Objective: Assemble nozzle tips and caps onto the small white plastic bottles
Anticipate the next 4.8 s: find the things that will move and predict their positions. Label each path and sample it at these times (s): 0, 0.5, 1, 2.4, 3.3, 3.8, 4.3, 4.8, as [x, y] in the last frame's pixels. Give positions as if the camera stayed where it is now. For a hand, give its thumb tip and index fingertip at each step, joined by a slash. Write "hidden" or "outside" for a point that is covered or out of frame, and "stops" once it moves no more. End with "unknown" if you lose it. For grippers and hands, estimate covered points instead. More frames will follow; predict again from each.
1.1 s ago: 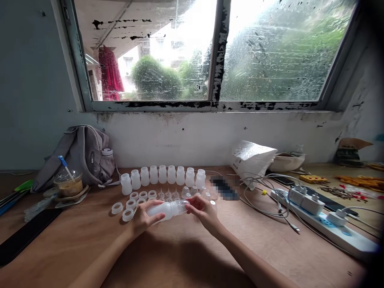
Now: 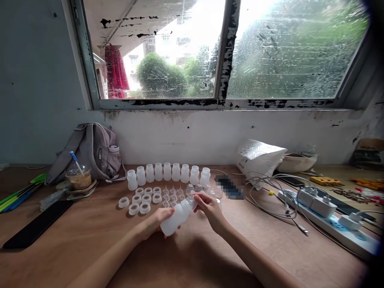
white plastic bottle with cap: [177, 218] [152, 185] [120, 178] [123, 184] stops
white screw collar ring: [145, 208] [145, 208] [145, 208] [150, 208] [165, 214] [163, 218] [165, 218] [176, 217]
clear nozzle tip: hidden [165, 216] [165, 216] [165, 216] [165, 216] [165, 218] [166, 218] [177, 215]
left hand: [174, 208]/[181, 216] [150, 185]/[158, 184] [125, 180]/[121, 179] [157, 210]/[154, 211] [167, 220]/[168, 208] [167, 225]/[167, 212] [169, 223]/[167, 214] [175, 209]/[175, 210]
right hand: [194, 196]/[189, 197] [196, 194]/[190, 198] [191, 199]/[187, 203] [172, 231]/[166, 212] [174, 221]/[170, 221] [175, 218]/[172, 220] [176, 218]/[171, 219] [180, 216]/[180, 216]

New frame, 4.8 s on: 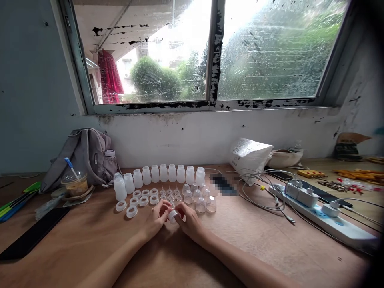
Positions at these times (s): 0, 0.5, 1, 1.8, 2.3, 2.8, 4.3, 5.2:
white plastic bottle: [129, 183] [129, 183] [129, 183] [146, 176] [171, 210] [168, 211] [169, 213] [167, 218]
white screw collar ring: [172, 215] [178, 211] [181, 211] [179, 201] [180, 198] [180, 199] [180, 207] [178, 207]
clear nozzle tip: [171, 212] [176, 211] [180, 211] [181, 199] [183, 197] [183, 198] [185, 206] [183, 202]
left hand: [171, 208]/[172, 210] [172, 221]/[177, 211] [166, 204]/[167, 200] [149, 180]/[148, 179] [164, 203]/[166, 203] [173, 214]/[168, 195] [173, 221]/[173, 204] [175, 219]/[175, 208]
right hand: [177, 215]/[176, 215] [183, 212]/[183, 210] [183, 213]/[175, 206] [186, 201]/[180, 192] [186, 198]/[184, 192] [186, 199]/[184, 193] [185, 200]/[190, 209] [183, 206]/[182, 200]

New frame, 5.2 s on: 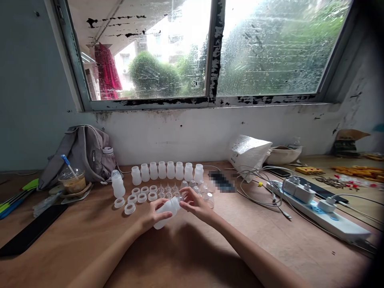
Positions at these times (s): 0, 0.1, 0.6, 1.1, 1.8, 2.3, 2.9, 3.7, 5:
white plastic bottle: [164, 214] [164, 218] [167, 212] [166, 209] [163, 208] [165, 209] [169, 203] [171, 209] [128, 180]
white screw collar ring: [175, 204] [174, 206] [176, 205] [175, 203] [174, 203] [176, 204] [176, 193] [170, 197] hidden
clear dome cap: hidden hidden hidden [189, 190] [182, 199] [181, 202] [177, 190] [169, 192] [125, 166]
left hand: [172, 215]/[173, 205] [172, 213]/[174, 208] [174, 216]/[173, 204] [171, 216]/[170, 200] [170, 216]/[169, 198] [170, 219]/[169, 203] [172, 211]/[171, 194] [169, 197]/[167, 182] [129, 168]/[126, 165]
right hand: [181, 203]/[180, 197] [180, 207]/[176, 196] [182, 206]/[179, 196] [192, 189]/[193, 190] [185, 195]/[185, 199] [184, 199]/[184, 203] [181, 199]/[177, 194] [181, 201]/[177, 200] [178, 204]/[176, 204]

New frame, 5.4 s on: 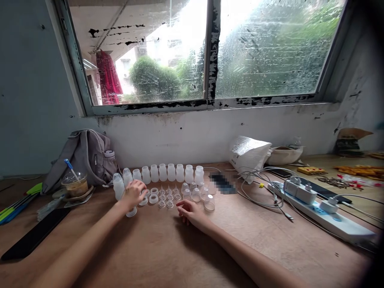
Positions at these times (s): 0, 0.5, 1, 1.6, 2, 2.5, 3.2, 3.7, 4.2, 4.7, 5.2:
white screw collar ring: [154, 199] [162, 204] [172, 209] [173, 217] [174, 213] [176, 208] [176, 212] [169, 208] [169, 207] [167, 207] [171, 210]
clear nozzle tip: [170, 204] [171, 205] [174, 219] [174, 217] [173, 212] [175, 208] [175, 212] [171, 208] [173, 206] [172, 207] [175, 209]
left hand: [146, 189]/[145, 188] [160, 198]/[161, 196] [173, 216]/[175, 203] [176, 226]/[179, 213] [171, 207]/[173, 211] [175, 211]/[175, 207] [174, 217]/[177, 212] [168, 206]/[169, 205] [166, 203]/[172, 202] [171, 209]/[171, 203] [143, 176]/[138, 171]
right hand: [178, 207]/[176, 206] [170, 205]/[171, 201] [183, 213]/[176, 208] [183, 211]/[177, 209] [180, 216]/[173, 209] [178, 210]/[177, 206] [179, 213]/[178, 211] [177, 207]/[176, 205] [177, 207]/[176, 208] [177, 210]/[175, 212] [180, 209]/[179, 211]

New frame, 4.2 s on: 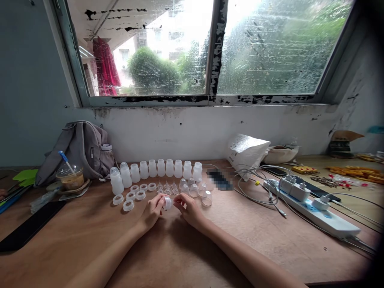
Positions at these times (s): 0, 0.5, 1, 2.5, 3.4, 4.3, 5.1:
white plastic bottle: [135, 173] [135, 173] [135, 171] [160, 202] [163, 207] [162, 210] [162, 211]
white screw collar ring: [167, 202] [165, 202] [169, 205] [175, 195] [172, 202] [172, 206] [172, 207]
clear nozzle tip: [172, 202] [170, 202] [174, 204] [179, 195] [177, 200] [177, 204] [177, 205]
left hand: [165, 198]/[170, 198] [169, 204]/[169, 199] [141, 171]/[136, 166] [165, 209]/[162, 193] [166, 212]/[168, 197] [167, 216]/[170, 200] [166, 217]/[170, 201]
right hand: [175, 203]/[175, 204] [175, 205]/[174, 207] [178, 204]/[177, 206] [184, 196]/[183, 197] [182, 200]/[180, 201] [179, 201]/[183, 209] [179, 202]/[183, 211]

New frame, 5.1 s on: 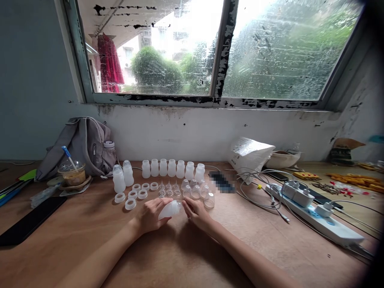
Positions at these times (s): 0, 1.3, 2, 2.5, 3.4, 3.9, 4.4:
white plastic bottle: [167, 211] [166, 207] [166, 205] [169, 207] [170, 210] [177, 209] [174, 207]
white screw collar ring: [176, 207] [176, 205] [176, 204] [178, 206] [180, 208] [184, 198] [174, 196]
clear dome cap: [209, 201] [209, 199] [188, 198] [186, 204] [186, 208] [188, 191] [174, 191]
left hand: [170, 217]/[174, 201] [171, 213]/[170, 197] [170, 209]/[170, 199] [171, 212]/[172, 200] [172, 212]/[173, 200] [174, 219]/[176, 196] [178, 224]/[177, 208]
right hand: [183, 202]/[187, 212] [208, 191]/[209, 192] [193, 196]/[193, 193] [189, 203]/[188, 199] [188, 205]/[188, 202] [192, 189]/[185, 188] [187, 195]/[184, 200]

